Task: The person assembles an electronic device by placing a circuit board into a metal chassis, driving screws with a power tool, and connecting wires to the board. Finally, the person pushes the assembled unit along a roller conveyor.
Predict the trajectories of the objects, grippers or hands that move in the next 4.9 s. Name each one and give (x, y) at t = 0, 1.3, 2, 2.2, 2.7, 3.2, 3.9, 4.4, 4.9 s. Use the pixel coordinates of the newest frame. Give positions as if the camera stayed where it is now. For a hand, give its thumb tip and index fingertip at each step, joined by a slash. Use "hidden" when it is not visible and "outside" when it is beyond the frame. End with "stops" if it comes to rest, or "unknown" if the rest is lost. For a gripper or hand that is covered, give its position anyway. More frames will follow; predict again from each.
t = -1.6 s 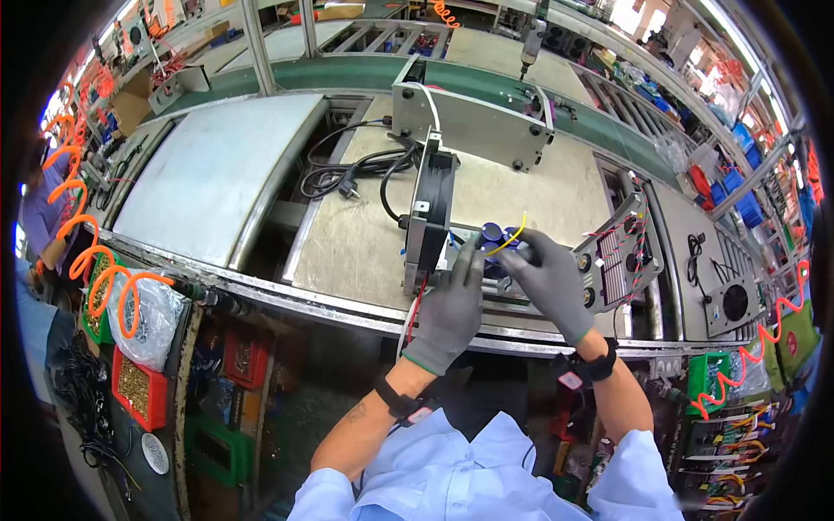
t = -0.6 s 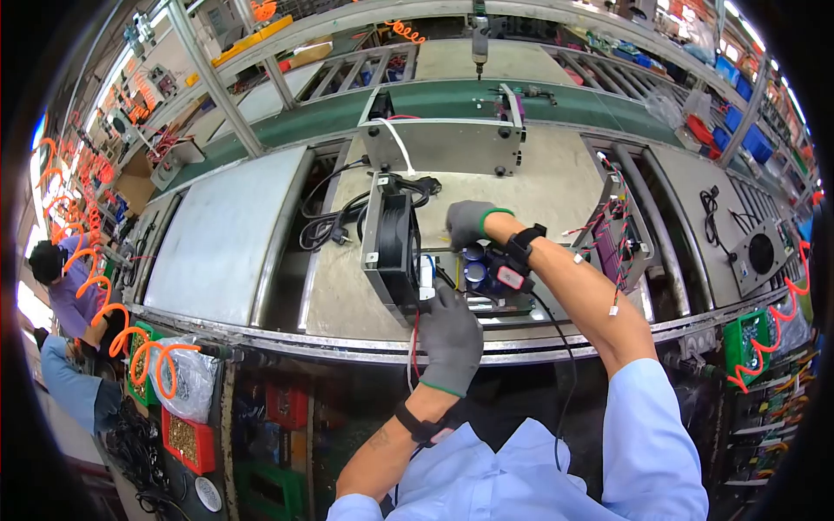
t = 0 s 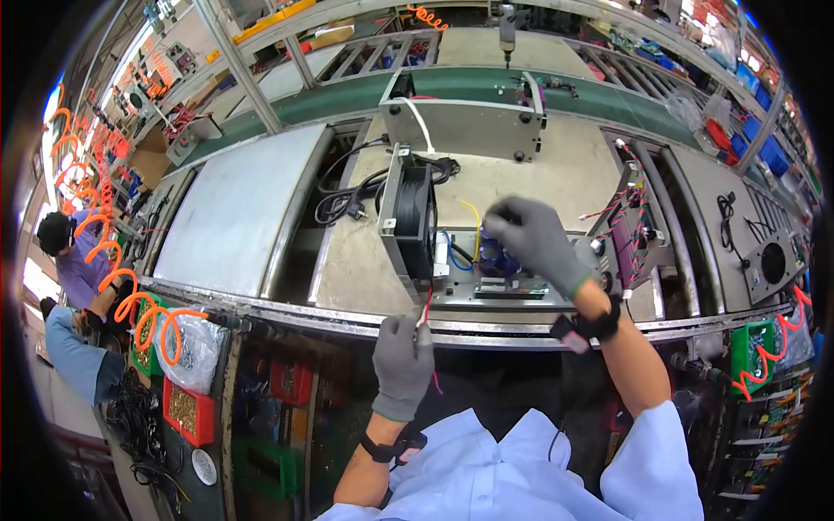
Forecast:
white sleeved fan cable: (420, 332) (500, 342) (500, 251) (498, 242) (492, 239) (486, 239) (490, 244) stops
red wire: (427, 319) (427, 319) hidden hidden hidden hidden (448, 336) (496, 271) (491, 271)
left hand: (426, 328)/(421, 311) (495, 307)/(491, 320) (481, 271)/(472, 248) (475, 270)/(468, 239) (473, 274)/(467, 243) (470, 279)/(471, 259) (472, 365)/(472, 368) (496, 300)/(498, 287) (491, 302)/(494, 288)
right hand: (485, 224)/(491, 222) (513, 384)/(513, 390) (533, 286)/(532, 291) (526, 276)/(524, 280) (518, 283)/(516, 275) (528, 305)/(517, 278) (489, 391)/(493, 379) (548, 263)/(550, 256) (546, 257)/(547, 256)

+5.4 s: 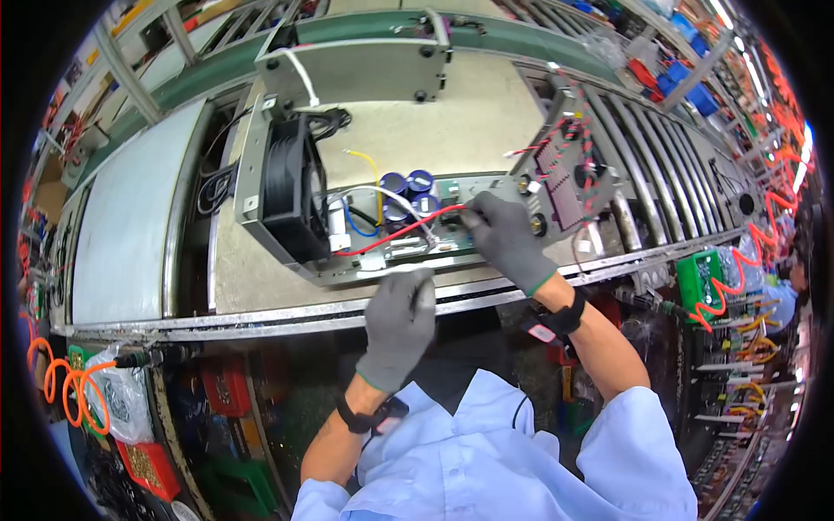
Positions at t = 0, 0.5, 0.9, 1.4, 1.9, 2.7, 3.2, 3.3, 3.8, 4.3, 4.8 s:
black cable bundle with red ends: hidden hidden hidden hidden hidden hidden (719, 359) (735, 326) (576, 53) (528, 115) (535, 124)
red wire: (407, 231) (435, 221) stops
left hand: (435, 294)/(432, 277) (561, 389)/(545, 369) (585, 401)/(571, 369) (571, 399)/(577, 375) (528, 372)/(531, 345) (446, 306)/(448, 311) (437, 292)/(440, 274) (448, 277)/(451, 244) (428, 268)/(426, 226) (426, 268)/(424, 232) (427, 269)/(424, 233)
right hand: (465, 214)/(469, 209) (508, 273)/(511, 255) (515, 293)/(515, 277) (600, 282)/(581, 264) (601, 325)/(600, 320) (633, 378)/(632, 376) (721, 352)/(724, 344) (732, 327)/(734, 312) (478, 134)/(474, 131) (446, 186)/(458, 187) (450, 189)/(460, 193)

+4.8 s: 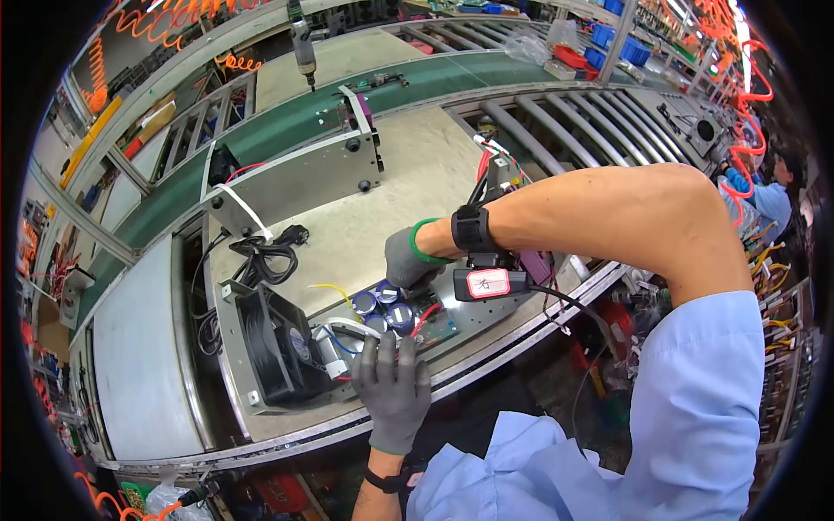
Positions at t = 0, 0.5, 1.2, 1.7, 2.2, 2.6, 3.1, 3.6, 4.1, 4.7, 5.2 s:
green circuit board assembly: (765, 346) (765, 346) (765, 346) (765, 346) (765, 346) (765, 346) (765, 346) (765, 346) (765, 346) (768, 357) (731, 433)
black cable bundle with red ends: (476, 195) (478, 199) (470, 204) (462, 201) (467, 210) (449, 232) stops
left hand: (419, 366)/(405, 340) (420, 368)/(405, 340) (426, 368)/(409, 341) (437, 364)/(416, 335) (436, 366)/(416, 339) (425, 374)/(408, 344) (385, 373)/(352, 331) (373, 345)/(361, 321) (348, 324)/(328, 304) (525, 403)/(528, 377) (679, 439)/(661, 409)
right hand: (417, 286)/(427, 286) (412, 289)/(427, 290) (417, 288)/(429, 289) (404, 287)/(420, 290) (404, 282)/(420, 286) (349, 308)/(346, 302) (346, 333)/(342, 314) (515, 399)/(509, 388) (743, 362)/(748, 365) (788, 355)/(775, 358) (740, 461)/(738, 455)

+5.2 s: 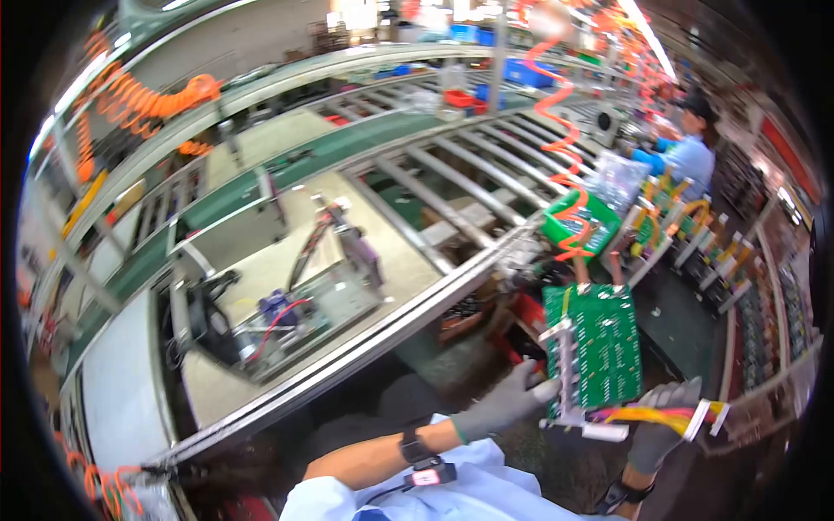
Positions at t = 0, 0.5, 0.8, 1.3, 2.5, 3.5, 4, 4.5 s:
green circuit board assembly: (593, 349) (270, 306) (271, 332) (288, 312) (251, 333) (181, 337) (189, 309) (219, 265)
red and black twisted wires: (340, 250) (340, 250) (340, 250) (340, 250) (340, 250) (340, 250) (345, 223) (351, 195)
left hand: (551, 381)/(535, 362) (337, 386)/(248, 328) (291, 365)/(267, 345) (222, 453)/(168, 360) (203, 405)/(219, 366) (215, 448)/(230, 420) (189, 399)/(196, 371) (168, 339)/(192, 308)
right hand: (685, 395)/(679, 389) (466, 400)/(462, 350) (419, 386)/(384, 327) (406, 326)/(378, 317) (323, 377)/(298, 330) (352, 223)/(349, 182) (306, 238)/(304, 227) (338, 181)/(332, 194)

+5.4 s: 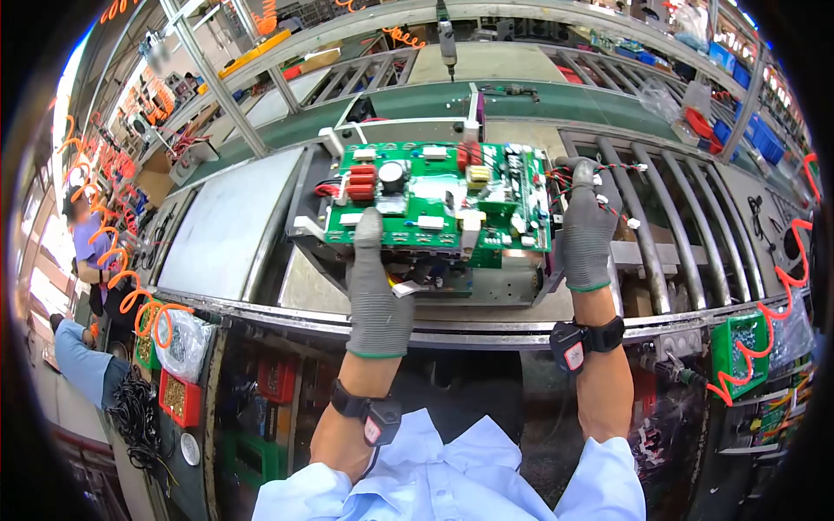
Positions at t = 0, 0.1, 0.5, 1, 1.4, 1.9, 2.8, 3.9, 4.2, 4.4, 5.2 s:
green circuit board assembly: (433, 202) (444, 207) (446, 217) (451, 211) (458, 206) (432, 210) (438, 222) stops
red and black twisted wires: (589, 182) (590, 184) (593, 182) (588, 182) (567, 190) (535, 202) stops
left hand: (363, 218)/(385, 206) (378, 222)/(396, 212) (390, 234)/(387, 229) (397, 224)/(392, 235) (415, 220)/(405, 238) (378, 297)/(373, 295) (354, 269)/(332, 236) (386, 308)/(385, 292) (382, 311)/(391, 290) (388, 308)/(390, 289) (242, 332)/(252, 326)
right hand: (585, 162)/(562, 167) (586, 162)/(566, 168) (583, 162)/(561, 162) (586, 162)/(568, 160) (514, 174)/(548, 135) (417, 232)/(417, 204) (427, 253)/(423, 221) (744, 389)/(747, 382) (737, 362)/(745, 346) (739, 344)/(748, 328) (759, 326)/(768, 312)

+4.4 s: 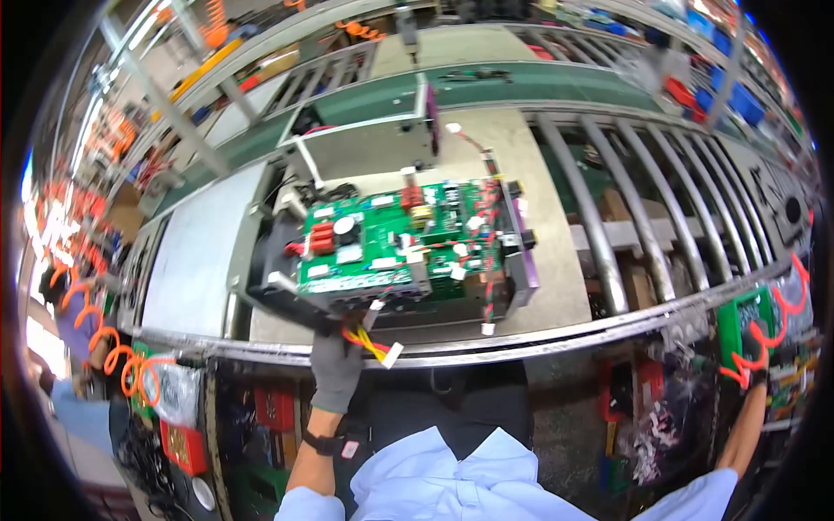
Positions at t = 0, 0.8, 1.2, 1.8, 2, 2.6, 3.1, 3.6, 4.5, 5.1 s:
pneumatic angle screwdriver: hidden (218, 362) (220, 361) (308, 430) (355, 418) (381, 407) (402, 402) (417, 376) (431, 366) (450, 367)
left hand: (353, 338)/(351, 318) (224, 370)/(232, 363) (226, 358)/(231, 358) (291, 434)/(308, 405) (346, 433)/(364, 395) (392, 425)/(397, 413) (412, 432)/(418, 417) (441, 397)/(442, 389) (463, 375)/(461, 366) (482, 377)/(475, 367)
right hand: (745, 322)/(753, 303) (765, 303)/(774, 286) (798, 318)/(807, 304) (481, 359)/(479, 346) (467, 347)/(465, 336) (459, 364)/(461, 357) (492, 356)/(494, 358) (515, 280)/(579, 252) (506, 279)/(538, 262) (508, 280)/(539, 261)

